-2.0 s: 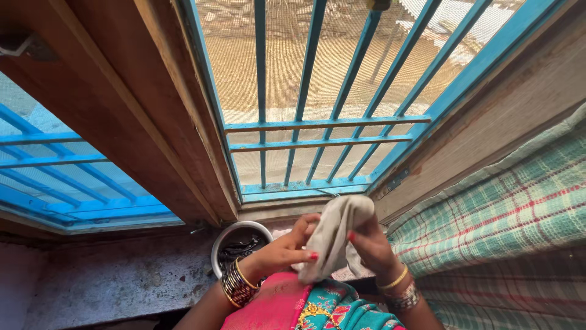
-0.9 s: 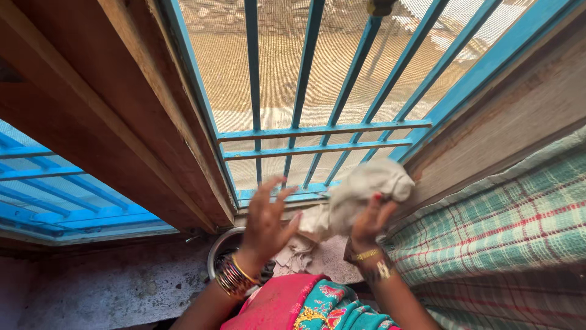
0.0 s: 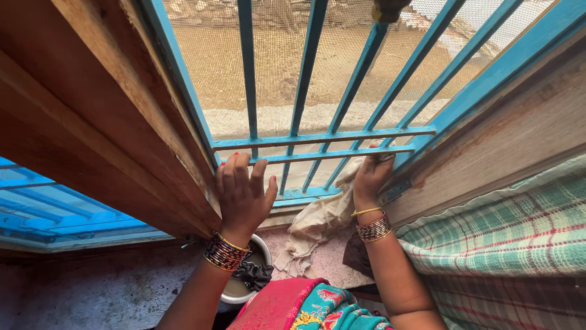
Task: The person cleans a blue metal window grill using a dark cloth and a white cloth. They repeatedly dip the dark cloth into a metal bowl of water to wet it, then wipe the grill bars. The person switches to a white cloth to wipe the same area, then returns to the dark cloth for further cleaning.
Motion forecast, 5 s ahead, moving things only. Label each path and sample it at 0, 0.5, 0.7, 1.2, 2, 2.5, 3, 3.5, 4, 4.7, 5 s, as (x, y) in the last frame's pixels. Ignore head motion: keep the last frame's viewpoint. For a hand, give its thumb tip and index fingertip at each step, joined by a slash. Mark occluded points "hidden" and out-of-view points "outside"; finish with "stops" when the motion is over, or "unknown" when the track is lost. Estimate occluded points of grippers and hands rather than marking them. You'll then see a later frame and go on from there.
white cloth: (327, 214) (322, 218) (327, 214) (338, 203) (326, 209) (334, 204) (330, 205) (329, 202) (337, 210) (322, 213) (322, 213)
right hand: (372, 148)/(376, 145) (357, 165)/(361, 167) (365, 185)/(363, 169) (376, 159)/(392, 147) (348, 171)/(359, 167) (381, 153)/(380, 144) (358, 166)/(362, 160) (373, 160)/(363, 152) (379, 149)/(379, 150) (348, 183)/(353, 180) (353, 185)/(354, 183)

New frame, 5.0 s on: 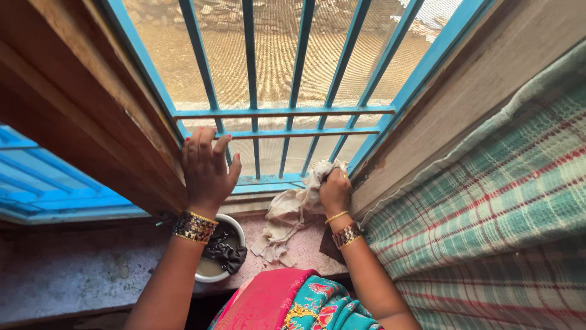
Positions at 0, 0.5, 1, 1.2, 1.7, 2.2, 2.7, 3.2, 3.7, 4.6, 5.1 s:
white cloth: (297, 204) (300, 204) (309, 202) (302, 210) (299, 214) (296, 194) (292, 195) (297, 197) (290, 203) (293, 203) (290, 209)
right hand: (328, 177)/(330, 175) (328, 182)/(329, 183) (323, 197)/(332, 184) (309, 192)/(334, 183) (311, 192)/(325, 174) (316, 154)/(321, 145) (308, 154)/(314, 152) (315, 143)/(317, 139) (300, 160)/(312, 156) (312, 148)/(311, 147) (300, 177)/(314, 168)

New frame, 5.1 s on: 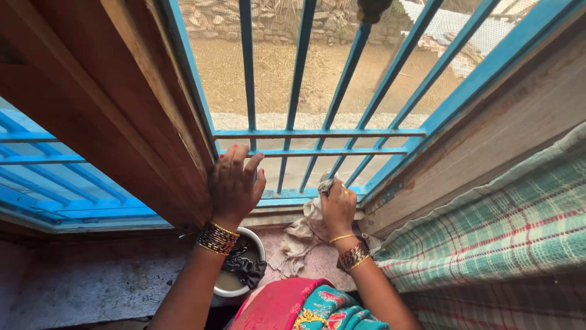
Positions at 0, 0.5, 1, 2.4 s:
right hand: (319, 191)/(333, 183) (332, 168)/(339, 162) (320, 169)/(329, 164) (331, 170)/(331, 169)

